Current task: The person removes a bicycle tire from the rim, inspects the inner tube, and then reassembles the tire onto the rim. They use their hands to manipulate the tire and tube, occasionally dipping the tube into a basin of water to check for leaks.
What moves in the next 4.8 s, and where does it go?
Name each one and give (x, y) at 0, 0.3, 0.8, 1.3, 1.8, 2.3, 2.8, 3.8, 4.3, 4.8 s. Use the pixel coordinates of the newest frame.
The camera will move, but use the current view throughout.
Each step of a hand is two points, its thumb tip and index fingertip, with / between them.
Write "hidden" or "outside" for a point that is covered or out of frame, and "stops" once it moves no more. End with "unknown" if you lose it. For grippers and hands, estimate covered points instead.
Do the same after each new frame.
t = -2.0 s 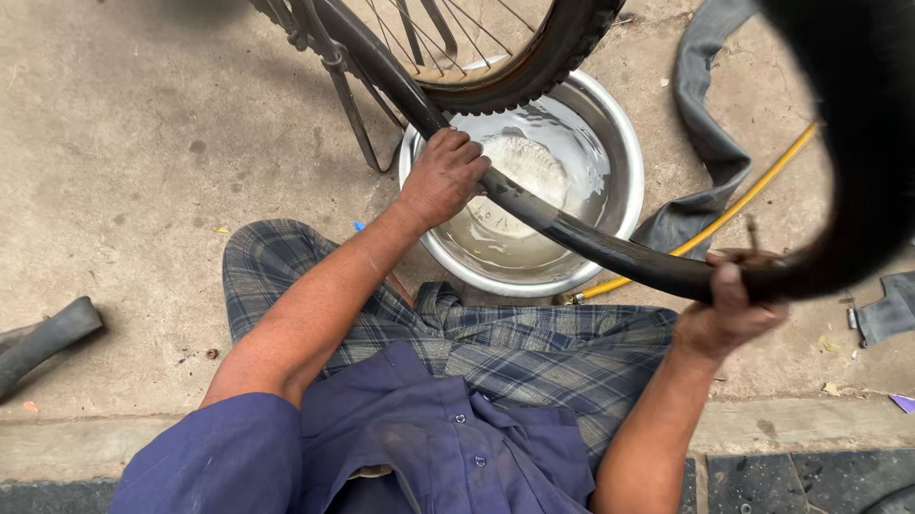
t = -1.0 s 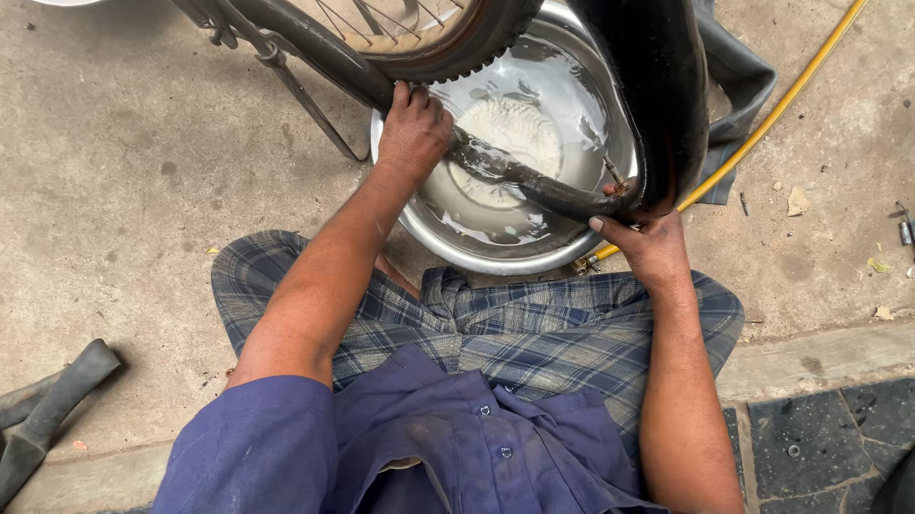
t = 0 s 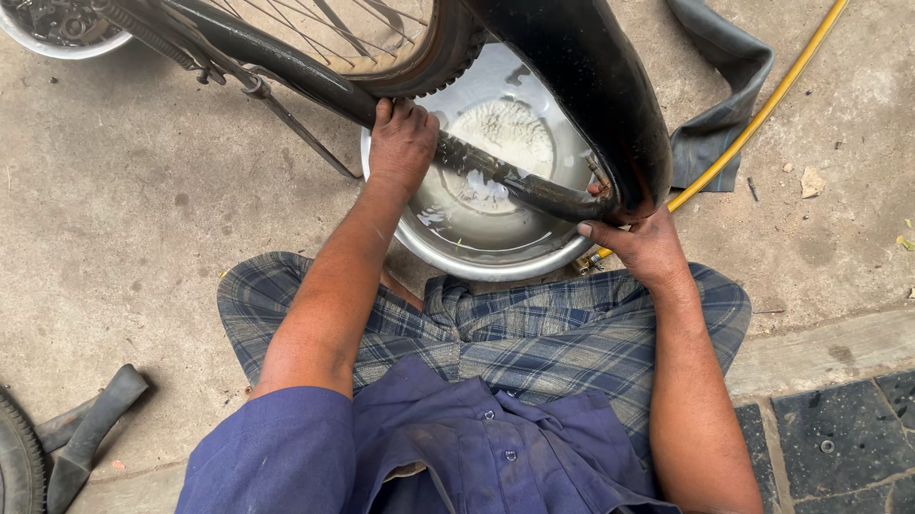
black bicycle inner tube: (589, 208) (589, 209) (592, 211) (592, 212) (594, 208) (616, 195) (672, 137) (526, 143) (465, 145) (692, 158)
left hand: (422, 136)/(423, 126) (424, 135)/(425, 128) (425, 136)/(425, 130) (422, 138)/(425, 128) (428, 133)/(429, 126) (451, 149)/(452, 130) (632, 113)/(619, 95) (641, 96)/(644, 136) (636, 101)/(650, 124) (634, 134)/(665, 147)
right hand: (580, 230)/(602, 177) (582, 234)/(605, 174) (582, 233)/(604, 176) (581, 233)/(603, 178) (582, 235)/(600, 186) (615, 194)/(637, 162) (623, 183)/(642, 154) unknown

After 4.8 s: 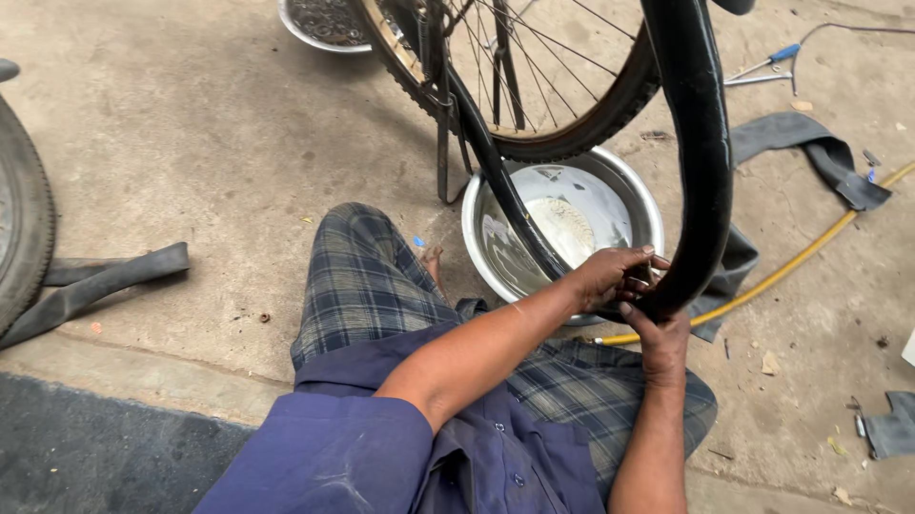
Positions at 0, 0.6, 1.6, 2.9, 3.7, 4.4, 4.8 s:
black bicycle inner tube: (686, 278) (678, 293) (671, 271) (673, 275) (678, 294) (659, 267) (635, 268)
left hand: (653, 246)/(670, 264) (641, 257)/(643, 268) (636, 253)/(636, 260) (630, 257)/(628, 266) (585, 200)/(598, 207) (556, 210)/(572, 203) (548, 217)/(564, 208)
right hand: (624, 308)/(641, 277) (623, 311)/(637, 285) (617, 305)/(632, 281) (628, 295)/(646, 282) (626, 307)/(644, 297) (620, 300)/(646, 287) (601, 301)/(627, 281)

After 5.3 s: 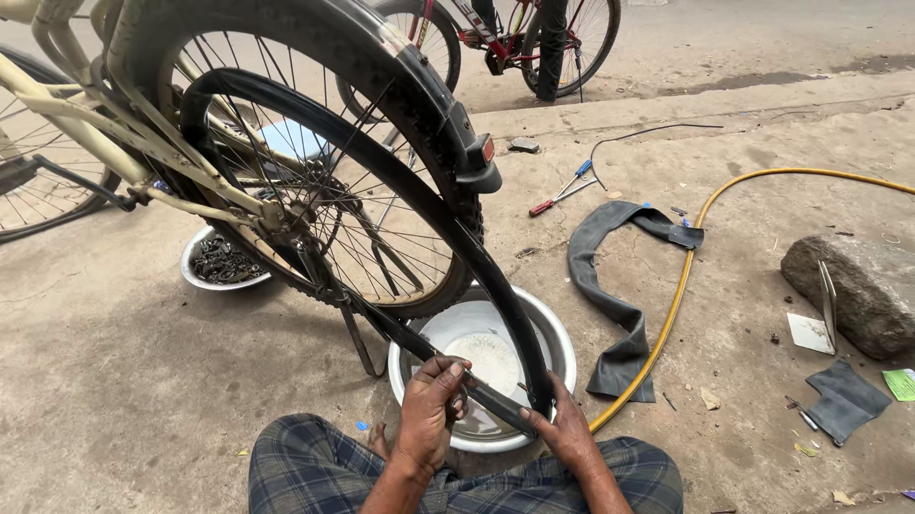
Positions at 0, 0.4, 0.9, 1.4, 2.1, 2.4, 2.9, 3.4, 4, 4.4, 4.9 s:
small metal valve pin: (469, 376) (480, 378) (511, 412) (515, 421) (529, 424) (535, 426) (546, 428) (472, 404) (404, 381) (409, 383) (405, 397)
left hand: (457, 366)/(465, 366) (474, 378)/(482, 380) (501, 402)/(510, 400) (503, 408)/(510, 414) (523, 439)/(516, 432) (526, 443)/(514, 453) (549, 440)/(537, 452) (512, 479)/(508, 489) (402, 378)/(409, 384) (408, 378)/(411, 386) (402, 395)/(403, 399)
right hand: (521, 411)/(552, 375) (551, 387)/(569, 370) (547, 393)/(549, 399) (506, 433)/(508, 430) (522, 414)/(521, 434) (521, 416)/(522, 433) (553, 402)/(553, 415) (700, 385)/(684, 392) (622, 382)/(622, 377) (614, 382)/(611, 373) (611, 393)/(605, 380)

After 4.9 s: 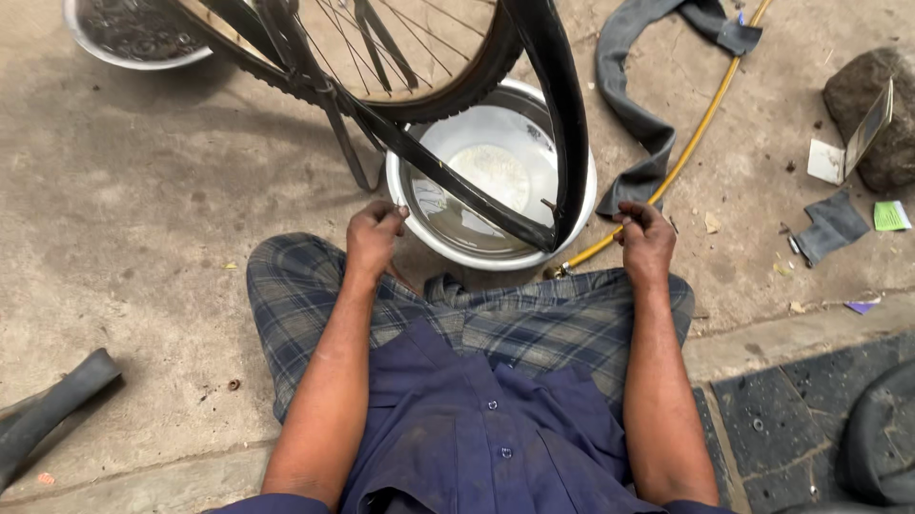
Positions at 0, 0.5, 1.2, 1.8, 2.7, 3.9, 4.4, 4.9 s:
left hand: (403, 210)/(402, 214) (400, 216)/(401, 220) (405, 218)/(406, 217) (414, 215)/(423, 217) (388, 206)/(410, 210) (367, 200)/(378, 195) (364, 195)/(367, 186) (308, 117)/(320, 119)
right hand: (626, 216)/(622, 202) (628, 211)/(625, 209) (642, 213)/(663, 202) (617, 219)/(628, 209) (594, 217)/(602, 209) (610, 208)/(606, 207) (607, 201)/(604, 200) (603, 197)/(603, 198)

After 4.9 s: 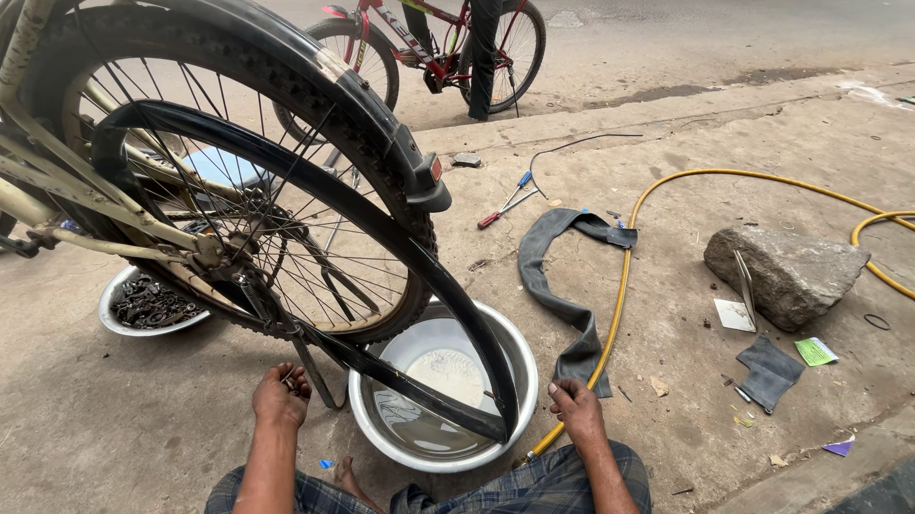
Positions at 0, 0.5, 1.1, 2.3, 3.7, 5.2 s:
left hand: (282, 358)/(292, 358) (319, 372)/(326, 382) (354, 391)/(358, 408) (361, 402)/(350, 410) (362, 387)/(352, 388) (359, 394)/(347, 393)
right hand: (550, 383)/(553, 384) (528, 403)/(544, 387) (514, 415)/(529, 398) (523, 404)/(532, 392) (626, 375)/(587, 364) (541, 398)/(541, 398)

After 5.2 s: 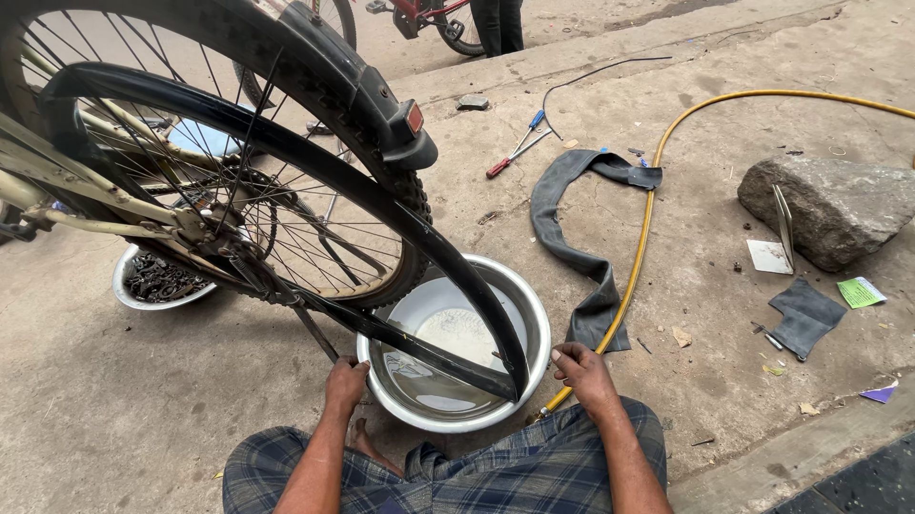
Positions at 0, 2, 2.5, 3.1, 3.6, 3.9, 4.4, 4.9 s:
left hand: (370, 354)/(360, 353) outside outside outside outside outside outside outside/(389, 496)

